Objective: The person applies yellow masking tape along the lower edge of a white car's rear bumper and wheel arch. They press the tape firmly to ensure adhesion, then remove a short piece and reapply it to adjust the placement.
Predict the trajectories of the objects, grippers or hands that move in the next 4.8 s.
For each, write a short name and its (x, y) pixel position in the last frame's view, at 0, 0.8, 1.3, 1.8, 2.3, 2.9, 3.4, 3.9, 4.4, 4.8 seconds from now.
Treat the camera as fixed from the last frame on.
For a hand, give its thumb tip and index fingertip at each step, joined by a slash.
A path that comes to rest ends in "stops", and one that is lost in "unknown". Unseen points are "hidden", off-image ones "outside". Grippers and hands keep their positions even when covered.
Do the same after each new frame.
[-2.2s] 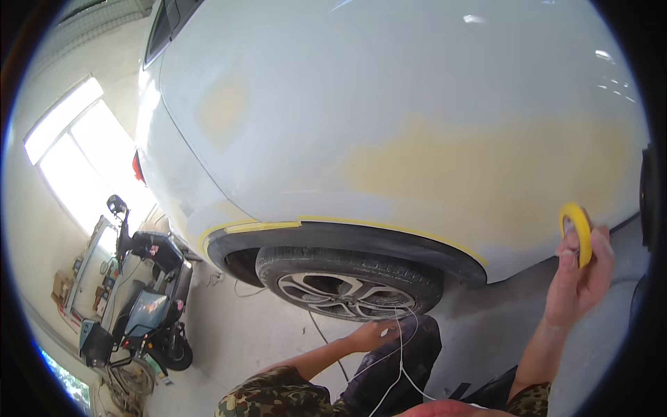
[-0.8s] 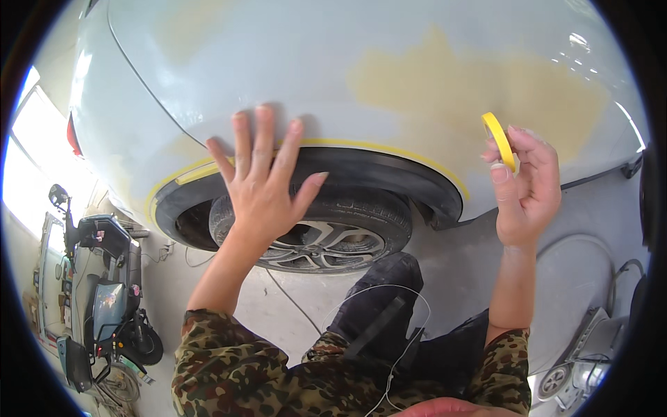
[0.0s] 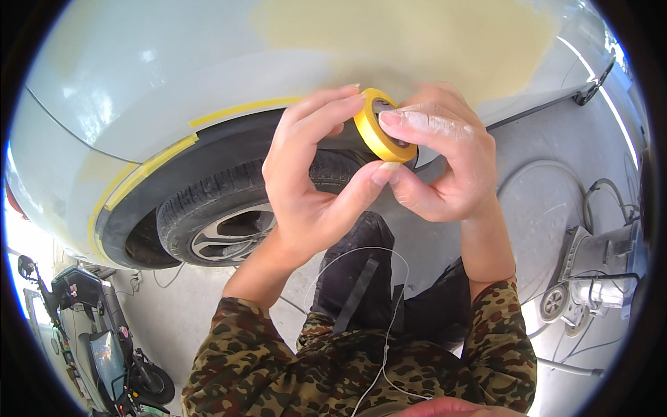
yellow masking tape roll: (384, 126) (386, 107) (384, 105) (376, 116) (369, 159) (398, 182) (394, 187) (367, 185) hidden hidden
left hand: (391, 170)/(352, 95) (381, 144)/(354, 107) (375, 146)/(354, 126) (360, 148)/(346, 122) (349, 174)/(337, 162) (372, 186)/(369, 187) (376, 195)/(371, 184) (326, 182)/(328, 180) (156, 122)/(149, 131) (179, 99)/(166, 111)
right hand: (386, 157)/(382, 120) (390, 142)/(364, 111) (392, 142)/(354, 114) (387, 156)/(345, 124) (361, 187)/(328, 178) (389, 205)/(370, 194) (398, 212)/(378, 182) (373, 197)/(359, 187) (312, 103)/(257, 105) (311, 82)/(256, 81)

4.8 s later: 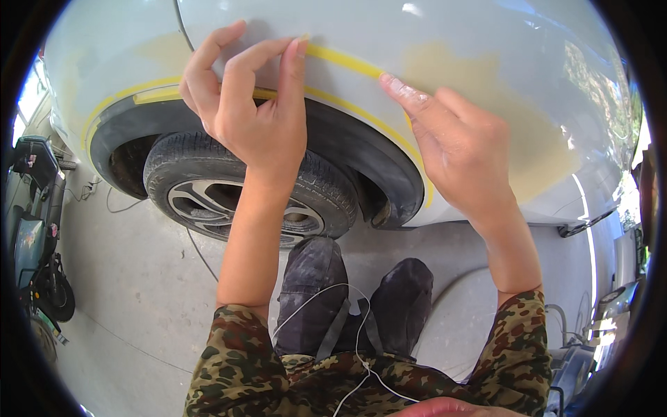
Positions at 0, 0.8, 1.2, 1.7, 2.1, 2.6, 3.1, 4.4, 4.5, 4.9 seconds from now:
left hand: (300, 47)/(285, 47) (286, 47)/(269, 45) (283, 47)/(261, 42) (345, 116)/(319, 52) (321, 121)/(310, 57) (317, 126)/(325, 70) (314, 139)/(334, 94) (337, 156)/(388, 132) (339, 158)/(390, 134) (341, 165)/(394, 144)
right hand: (412, 115)/(383, 86) (408, 122)/(374, 88) (406, 123)/(373, 90) (401, 122)/(384, 95) (456, 164)/(452, 146) (468, 177)/(451, 155) (471, 172)/(456, 147) (466, 174)/(457, 148) (464, 175)/(455, 148) (461, 181)/(451, 151)

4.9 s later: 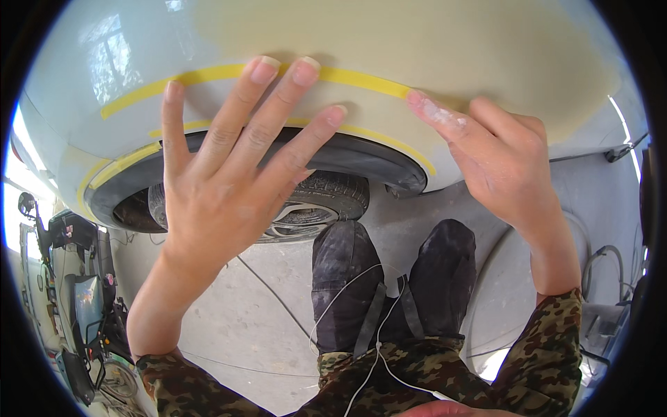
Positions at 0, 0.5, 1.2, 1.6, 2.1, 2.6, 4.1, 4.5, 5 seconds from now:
left hand: (283, 163)/(330, 116) (321, 174)/(369, 139) (258, 139)/(285, 78) (272, 141)/(311, 82) (266, 142)/(309, 82) (280, 146)/(330, 83) (318, 151)/(380, 95) (328, 152)/(389, 97) (340, 154)/(400, 105)
right hand: (456, 132)/(416, 95) (452, 129)/(408, 99) (457, 106)/(423, 78) (466, 116)/(428, 89) (471, 119)/(439, 89) (465, 110)/(432, 78) (462, 115)/(424, 79) (460, 116)/(422, 78) (458, 119)/(420, 81)

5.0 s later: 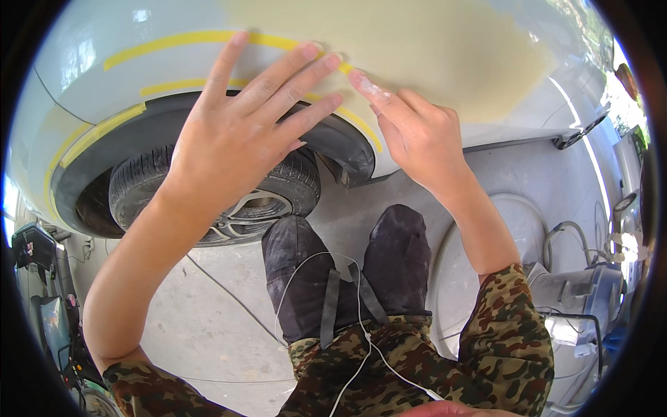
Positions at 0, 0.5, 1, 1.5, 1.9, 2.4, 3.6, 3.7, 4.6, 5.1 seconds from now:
yellow masking tape roll: hidden (425, 134) (439, 143) (434, 145) (431, 147) (426, 149) (414, 150) (414, 150) (412, 160) (418, 177)
left hand: (284, 144)/(335, 98) (282, 148)/(340, 103) (271, 152)/(333, 106) (277, 153)/(342, 110) (294, 152)/(354, 116) (303, 157)/(361, 122) (321, 164)/(374, 138) (322, 163)/(374, 139) (311, 249)/(354, 225) (308, 206)/(356, 172)
right hand: (391, 111)/(354, 77) (407, 127)/(417, 95) (426, 132)/(426, 132) (421, 129)/(422, 134) (417, 131)/(419, 136) (412, 131)/(415, 137) (399, 137)/(402, 146) (399, 137)/(402, 147) (397, 146)/(399, 155) (404, 160)/(405, 168)

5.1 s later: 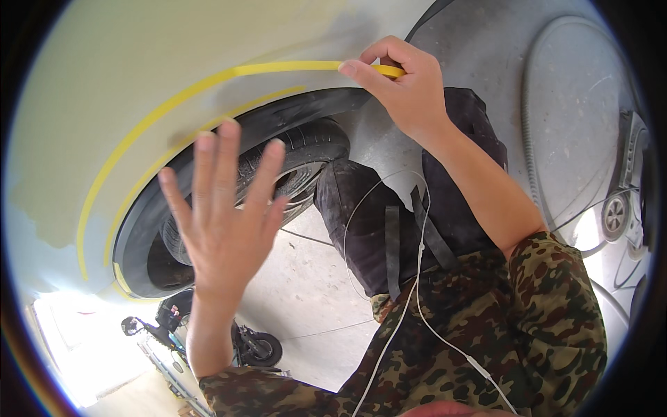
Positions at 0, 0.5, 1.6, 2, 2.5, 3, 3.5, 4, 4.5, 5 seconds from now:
yellow masking tape roll: (385, 72) (363, 57) (374, 63) (383, 59) (382, 55) (376, 62) stops
left hand: (270, 199)/(274, 145) (260, 172)/(270, 107) (373, 187)/(366, 165) (362, 176)/(355, 160) (362, 173)/(351, 160) (370, 184)/(359, 166) (371, 184)/(361, 167) (347, 183)/(313, 153) (215, 121)/(147, 75) (296, 98)/(290, 31)
right hand: (341, 70)/(362, 71) (327, 60)/(348, 66) (349, 43)/(363, 56) (360, 29)/(374, 44) (359, 29)/(375, 45) (353, 36)/(369, 52) stops

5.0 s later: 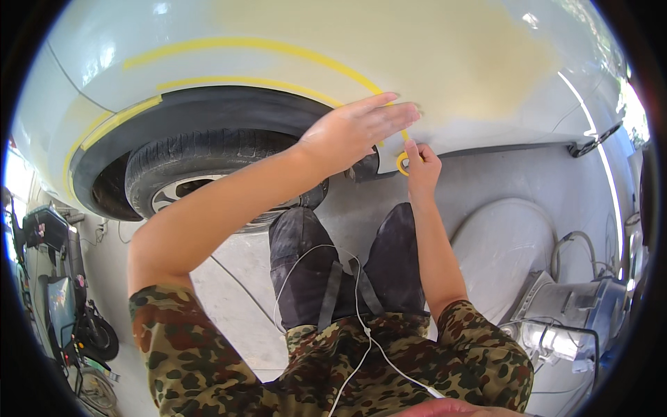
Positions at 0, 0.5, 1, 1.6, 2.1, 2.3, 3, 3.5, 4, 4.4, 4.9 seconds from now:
left hand: (364, 146)/(413, 117) (237, 98)/(219, 38) (288, 238)/(281, 214) (285, 215)/(269, 182) (292, 108)/(276, 52) (321, 124)/(334, 75) (348, 156)/(384, 124) (356, 165)/(394, 141) (330, 147)/(374, 118) (321, 141)/(360, 103) (246, 99)/(208, 37)

